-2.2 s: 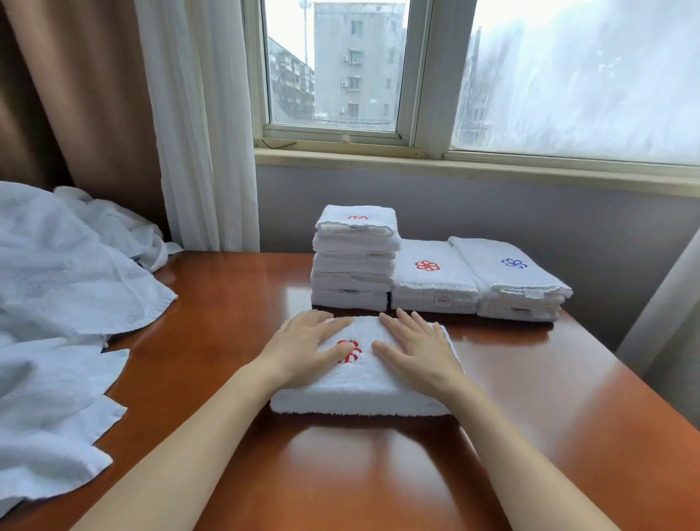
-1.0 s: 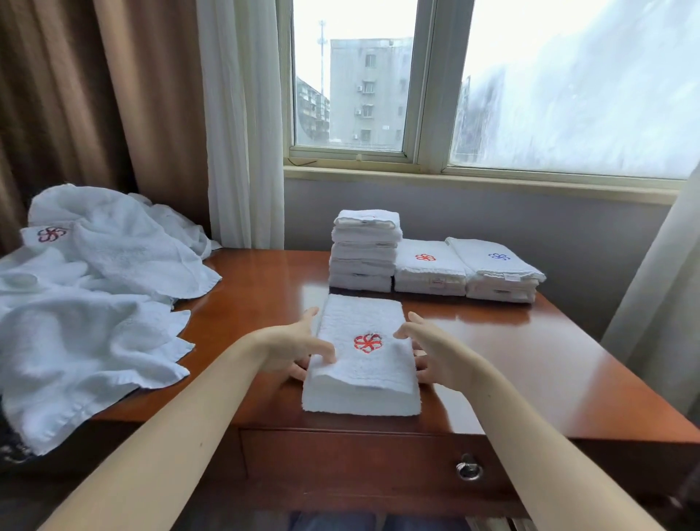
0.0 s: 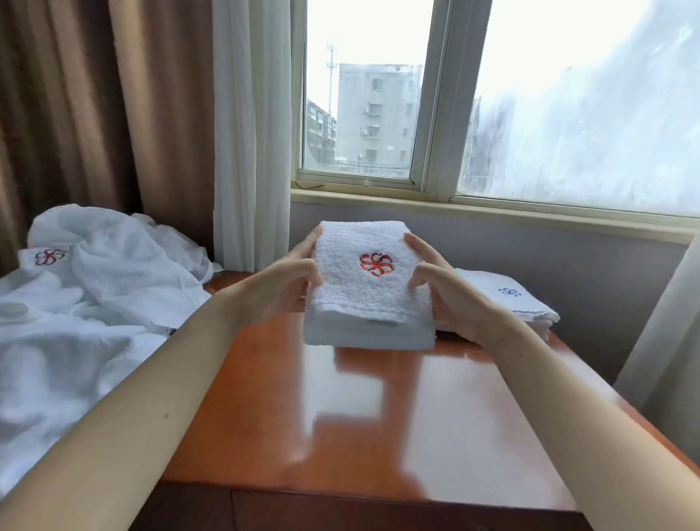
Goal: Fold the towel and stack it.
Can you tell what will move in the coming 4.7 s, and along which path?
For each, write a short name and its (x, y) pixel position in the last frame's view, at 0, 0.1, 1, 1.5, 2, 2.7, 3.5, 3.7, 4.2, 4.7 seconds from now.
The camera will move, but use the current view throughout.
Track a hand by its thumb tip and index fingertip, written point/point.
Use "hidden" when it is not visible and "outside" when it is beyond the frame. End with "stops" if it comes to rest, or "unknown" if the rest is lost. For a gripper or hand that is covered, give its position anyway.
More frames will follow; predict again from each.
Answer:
folded white towel with red logo: (367, 282) (370, 265) (379, 217) (375, 236) (370, 232) stops
loose white towel with red logo: (49, 290) (49, 290) (49, 290) (49, 290) (49, 290) (49, 290) (6, 300) (12, 300) (98, 261) (184, 315)
left hand: (324, 286)/(337, 228) (328, 266)/(344, 210) (354, 209)/(360, 182) (352, 237)/(362, 230) (343, 245)/(335, 228) (100, 355)/(95, 322) outside outside (73, 243)/(75, 218) (313, 240)/(312, 261)
right hand: (411, 290)/(396, 238) (412, 269)/(398, 220) (399, 209)/(401, 187) (397, 244)/(388, 239) (377, 227)/(373, 208) (169, 331)/(148, 296) (30, 308)/(28, 281) (42, 295)/(45, 310) (128, 203)/(120, 217) (364, 216)/(351, 221)

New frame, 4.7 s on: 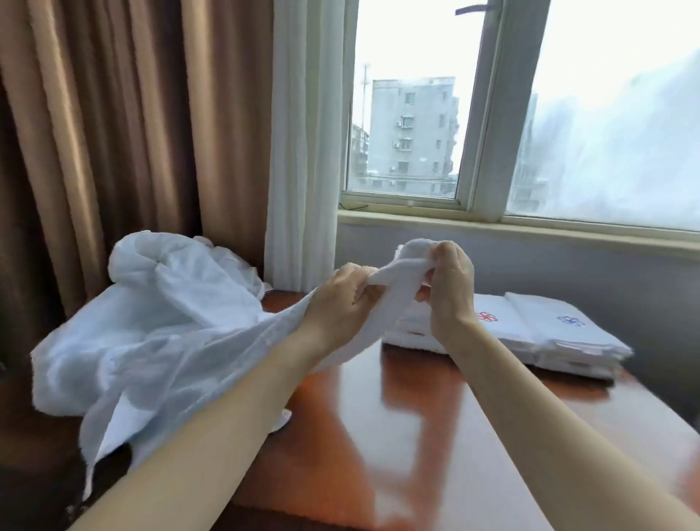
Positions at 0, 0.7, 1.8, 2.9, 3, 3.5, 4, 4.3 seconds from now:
loose white towel with red logo: (257, 345) (446, 388) (405, 361) (372, 388) (370, 392) (422, 461) (424, 476) (432, 457)
left hand: (383, 277)/(379, 296) (500, 269)/(486, 270) (405, 251)/(397, 254) (473, 399)/(466, 401) (484, 397)/(469, 410) (528, 385)/(528, 386) (504, 388)/(511, 386) (517, 345)/(516, 345)
right hand: (435, 254)/(421, 258) (567, 301)/(536, 278) (532, 299)/(536, 300) (502, 427)/(499, 425) (513, 428)/(506, 416) (598, 402)/(597, 409) (584, 401)/(556, 392) (598, 366)/(590, 362)

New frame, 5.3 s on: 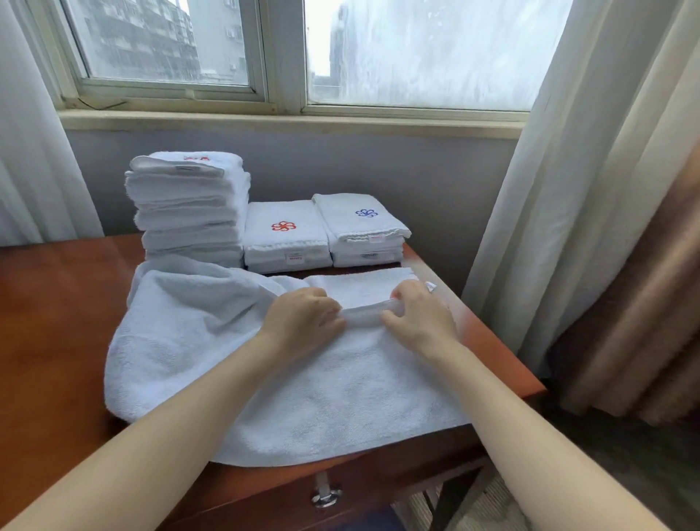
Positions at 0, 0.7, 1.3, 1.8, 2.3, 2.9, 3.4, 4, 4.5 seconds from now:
loose white towel with red logo: (279, 372) (304, 375) (342, 371) (363, 356) (359, 353) (337, 365) (291, 371) (241, 390) (242, 373)
left hand: (343, 313)/(329, 319) (349, 320)/(349, 310) (340, 312)/(349, 285) (168, 320)/(176, 292) (162, 328)/(172, 302) (190, 241)/(225, 262) outside outside outside
right hand: (387, 310)/(393, 301) (369, 324)/(367, 302) (377, 311)/(370, 295) (198, 307)/(205, 274) (195, 324)/(215, 301) (247, 252)/(223, 235) (196, 304)/(174, 284) (133, 398)/(98, 385) (131, 302)/(126, 290)

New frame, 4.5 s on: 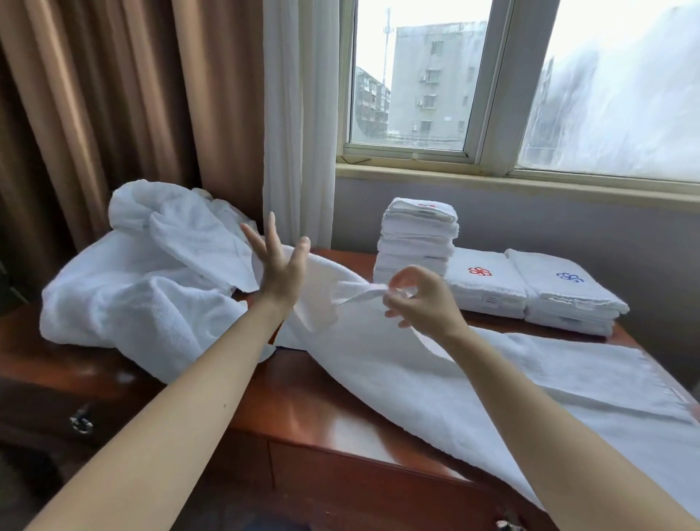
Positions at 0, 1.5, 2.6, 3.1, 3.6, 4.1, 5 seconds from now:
loose white towel with red logo: (454, 378) (500, 389) (438, 364) (437, 372) (438, 378) (445, 376) (475, 394)
left hand: (304, 235)/(276, 214) (331, 322)/(347, 324) (325, 197)/(328, 203) (303, 241)/(319, 259) (347, 272)/(343, 285) (291, 307)/(286, 296) (383, 323)/(395, 324)
right hand: (391, 297)/(391, 288) (380, 362)/(358, 344) (366, 233)/(380, 248) (331, 278)/(328, 253) (375, 233)/(375, 226) (333, 305)/(313, 281) (459, 332)/(442, 321)

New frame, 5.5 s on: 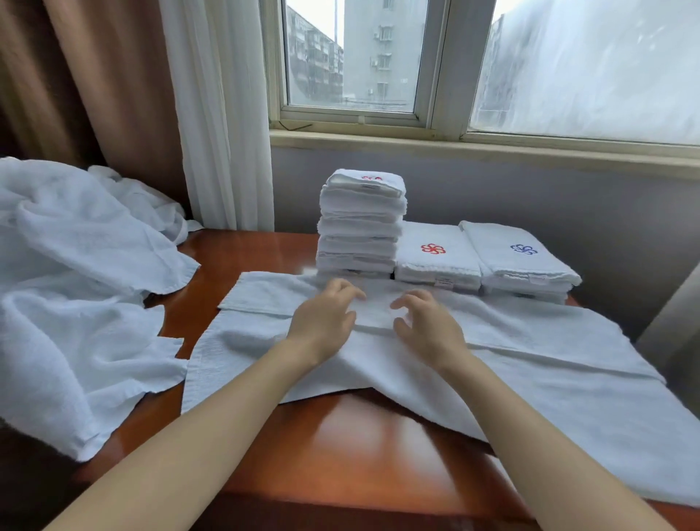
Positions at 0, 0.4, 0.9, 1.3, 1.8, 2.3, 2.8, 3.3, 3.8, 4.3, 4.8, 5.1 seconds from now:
loose white towel with red logo: (416, 361) (427, 375) (419, 377) (434, 410) (403, 371) (381, 354) (402, 355) (393, 358) (423, 355) (422, 344) (406, 368) (380, 376)
left hand: (351, 309)/(363, 296) (324, 391)/(318, 378) (294, 379)/(284, 378) (262, 381)/(256, 382) (292, 301)/(261, 324) (297, 298)/(274, 312) (339, 301)/(329, 306) (486, 347)/(498, 334) (540, 314)/(518, 321) (515, 314)/(510, 310) (540, 333)/(537, 326) (531, 354)/(536, 327)
right hand: (399, 318)/(392, 307) (352, 380)/(339, 379) (348, 409)/(342, 395) (319, 404)/(342, 418) (337, 299)/(376, 321) (341, 297)/(362, 313) (389, 315)/(380, 296) (561, 401)/(544, 365) (684, 349)/(664, 336) (577, 334)/(565, 306) (573, 364)/(571, 339) (595, 374)/(587, 353)

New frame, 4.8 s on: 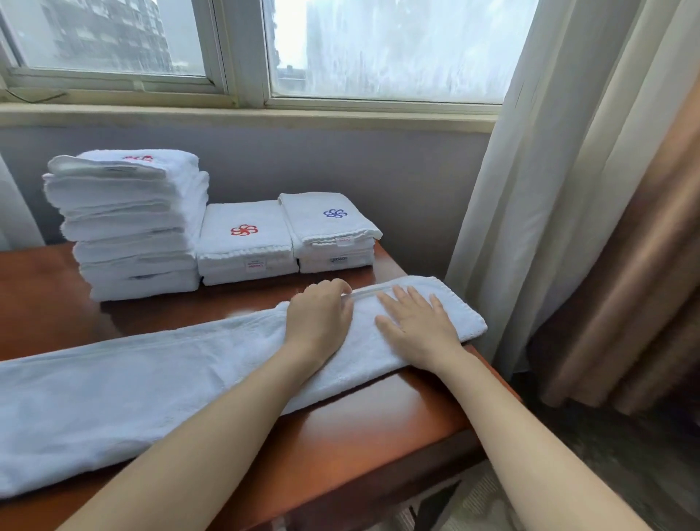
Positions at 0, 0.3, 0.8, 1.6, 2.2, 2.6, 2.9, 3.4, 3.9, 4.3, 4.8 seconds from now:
loose white towel with red logo: (224, 372) (190, 394) (231, 385) (157, 408) (134, 415) (205, 395) (212, 392) (213, 383) (203, 385) (203, 389) (186, 395)
left hand: (348, 294)/(347, 287) (335, 319)/(339, 290) (18, 379)/(29, 357) outside outside (37, 388)/(58, 364) (130, 370)/(123, 368) (111, 356)/(107, 335) (16, 365)/(45, 361) outside outside
right hand: (379, 314)/(379, 290) (392, 318)/(389, 299) (83, 393)/(77, 361) outside outside (125, 378)/(117, 354) (189, 363)/(184, 340) (217, 338)/(221, 333) (185, 336)/(205, 301) (56, 413)/(67, 359) (20, 423)/(19, 369)

